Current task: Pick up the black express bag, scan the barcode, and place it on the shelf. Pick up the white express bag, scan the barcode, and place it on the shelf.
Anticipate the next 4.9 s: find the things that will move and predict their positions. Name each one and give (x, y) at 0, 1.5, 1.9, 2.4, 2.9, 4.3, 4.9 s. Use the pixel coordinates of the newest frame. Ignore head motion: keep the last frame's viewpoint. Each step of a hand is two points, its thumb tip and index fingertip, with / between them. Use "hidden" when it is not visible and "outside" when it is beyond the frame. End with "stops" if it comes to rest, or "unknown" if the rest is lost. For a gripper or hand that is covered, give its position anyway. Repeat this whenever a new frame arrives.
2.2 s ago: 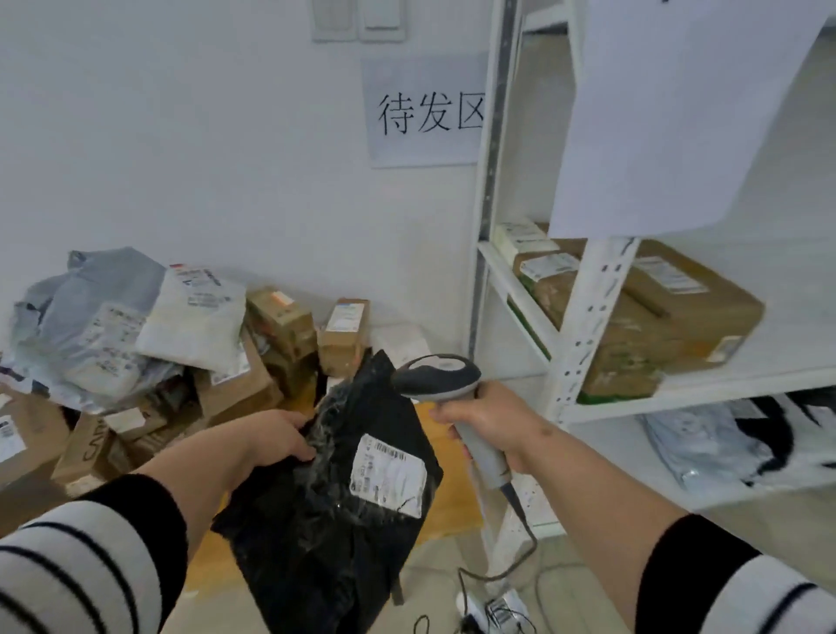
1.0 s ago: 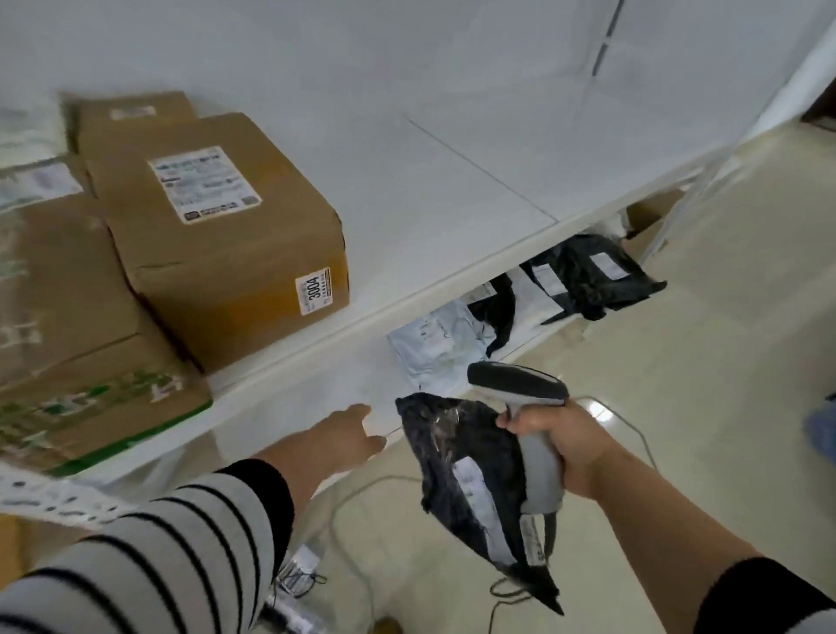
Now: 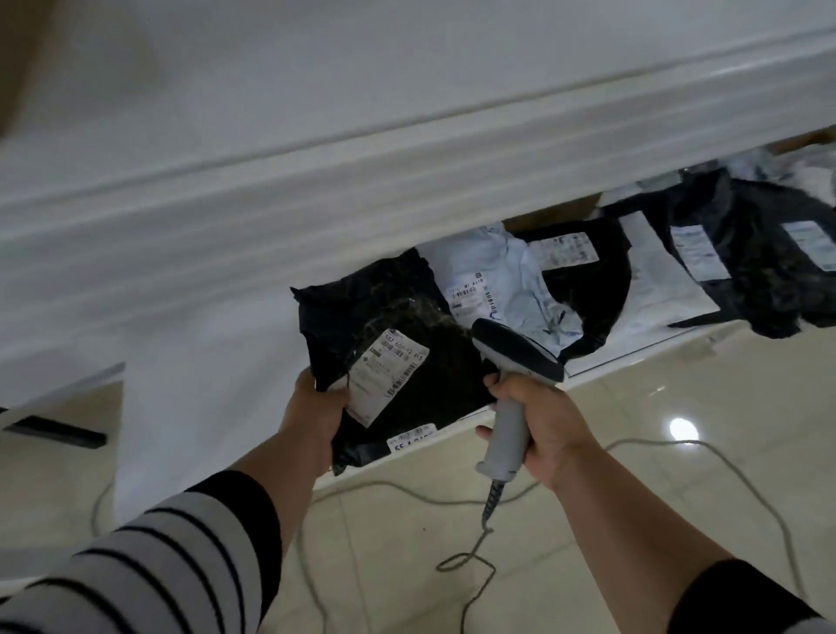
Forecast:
black express bag: (392, 359) (409, 347) stops

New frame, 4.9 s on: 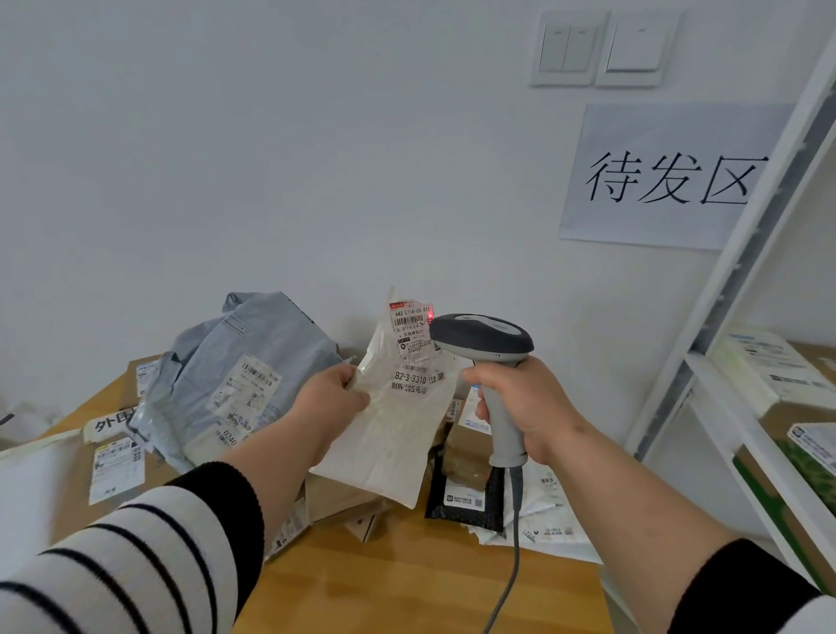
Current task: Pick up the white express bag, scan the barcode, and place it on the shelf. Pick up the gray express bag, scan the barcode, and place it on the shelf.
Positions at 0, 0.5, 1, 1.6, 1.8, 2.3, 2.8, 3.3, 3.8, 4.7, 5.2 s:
gray barcode scanner: (489, 363) (518, 383) (548, 468) outside outside hidden outside outside outside outside (469, 581)
white express bag: (395, 409) (401, 426) (401, 491) outside outside outside outside outside outside stops
left hand: (365, 398)/(375, 382) (372, 420)/(384, 405) (360, 483)/(374, 465) outside outside outside outside outside outside outside outside
right hand: (463, 376)/(469, 375) (488, 394)/(493, 396) (506, 478)/(520, 494) outside outside unknown

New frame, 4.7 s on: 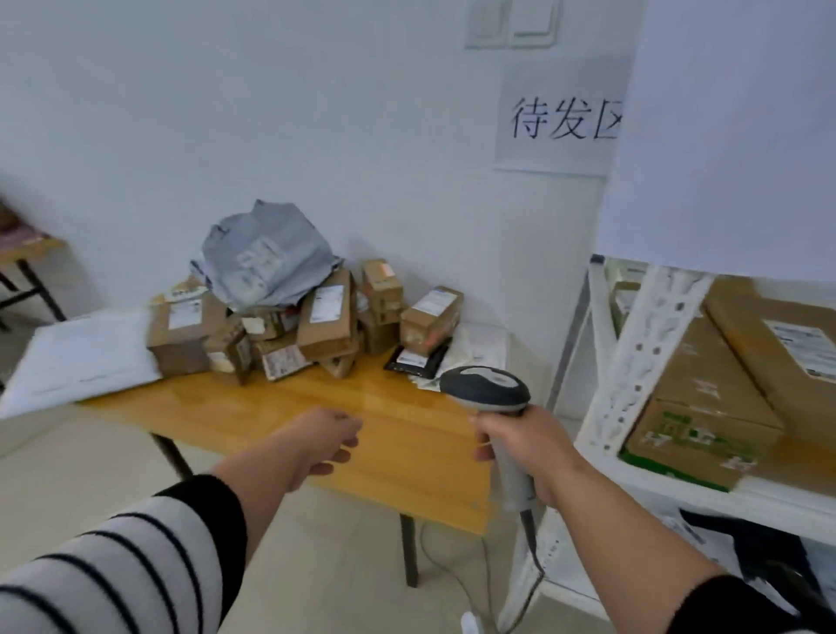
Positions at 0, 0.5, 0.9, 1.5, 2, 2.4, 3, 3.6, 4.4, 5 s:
gray barcode scanner: (494, 410) (352, 317) (327, 283) (296, 271) (305, 245) (312, 216) (330, 209) (359, 242) (350, 366) outside
gray express bag: (265, 255) (265, 255) (265, 255) (250, 245) (235, 189) (259, 183) (289, 182) (293, 202) (273, 325) outside
left hand: (360, 415)/(359, 424) (247, 332)/(250, 342) (217, 271)/(184, 272) (237, 256)/(215, 257) (228, 238)/(224, 238) (255, 244)/(252, 235) (283, 246)/(277, 235) (287, 258)/(281, 254) (263, 361)/(270, 371) (412, 573)/(390, 626)
right hand: (471, 425)/(477, 431) (331, 321)/(337, 328) (307, 284)/(314, 294) (280, 271)/(286, 278) (288, 244)/(294, 251) (296, 218)/(297, 226) (315, 214)/(314, 219) (342, 242)/(346, 248) (323, 371)/(335, 367) outside/(531, 629)

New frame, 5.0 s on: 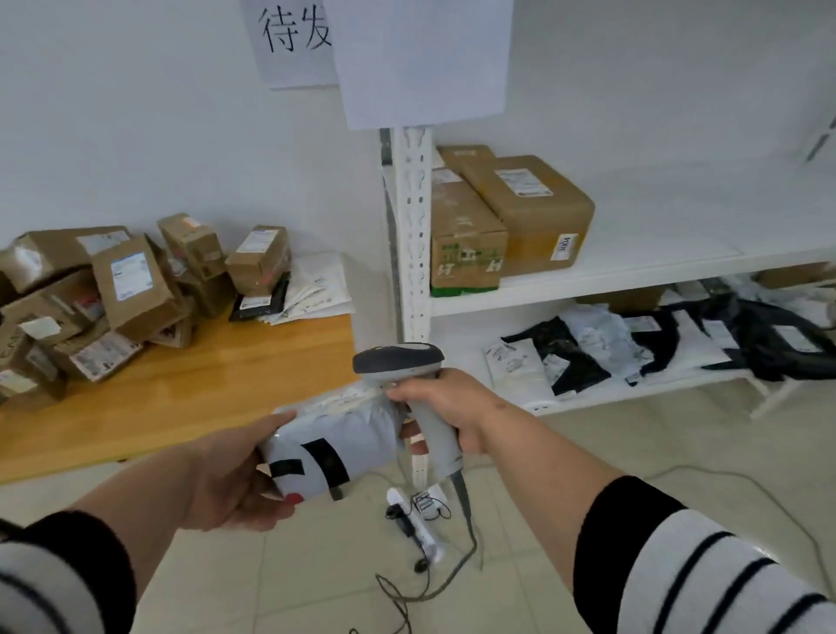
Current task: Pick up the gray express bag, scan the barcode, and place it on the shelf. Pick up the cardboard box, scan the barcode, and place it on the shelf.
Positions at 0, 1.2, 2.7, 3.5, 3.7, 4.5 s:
gray barcode scanner: (411, 386) (531, 384) (347, 328) (70, 304) (8, 304) outside
gray express bag: (333, 442) (495, 348) (444, 324) hidden hidden hidden
left hand: (298, 413)/(300, 465) (480, 392)/(477, 404) (252, 373)/(246, 386) outside outside outside
right hand: (387, 399)/(388, 398) (517, 388)/(518, 391) (328, 337)/(335, 344) (34, 315)/(58, 321) outside outside

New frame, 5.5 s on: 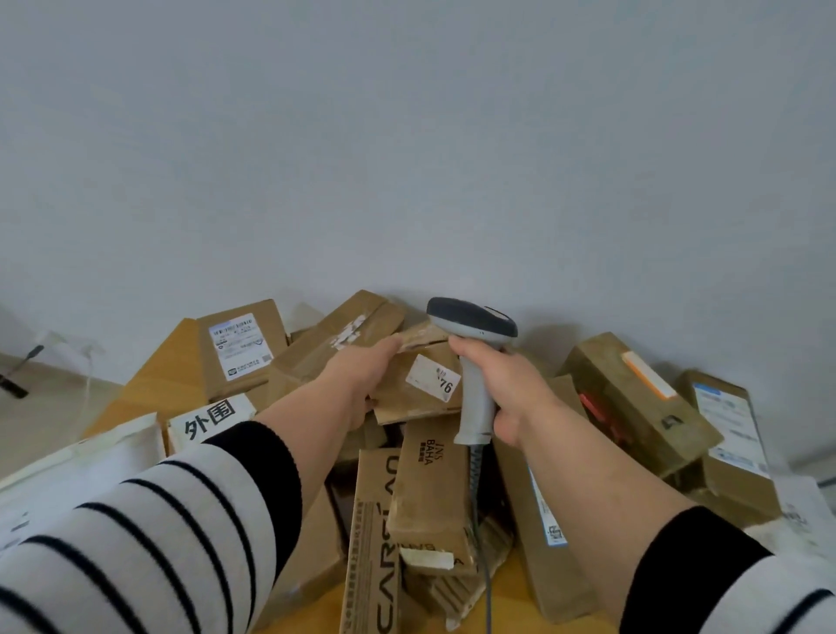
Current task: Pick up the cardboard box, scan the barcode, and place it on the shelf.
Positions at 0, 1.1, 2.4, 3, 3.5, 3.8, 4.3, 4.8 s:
gray barcode scanner: (474, 346) (493, 564) outside outside outside outside outside outside
long cardboard box with white label: (421, 373) (428, 422) (489, 405) (467, 386) (487, 399) (491, 409) (501, 415) (505, 416)
left hand: (397, 336)/(388, 359) (396, 466)/(409, 470) outside/(414, 495) outside/(395, 509) outside/(417, 534) outside/(418, 548) outside/(425, 559) outside/(434, 557)
right hand: (446, 341)/(452, 348) (421, 604)/(425, 516) outside outside outside outside outside outside

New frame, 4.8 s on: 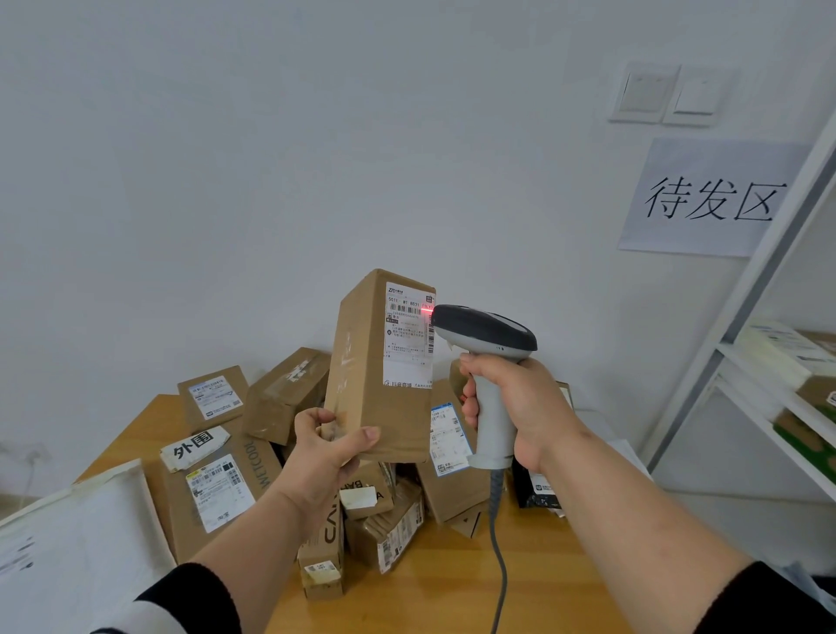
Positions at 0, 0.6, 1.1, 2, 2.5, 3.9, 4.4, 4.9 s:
gray barcode scanner: (487, 359) (526, 395) (734, 503) hidden outside outside outside outside
long cardboard box with white label: (383, 366) (440, 384) (650, 429) outside outside outside outside outside
left hand: (377, 433)/(343, 409) (437, 444)/(397, 421) (644, 498)/(576, 434) unknown
right hand: (458, 360)/(457, 368) (496, 393)/(499, 392) (688, 487)/(689, 469) unknown

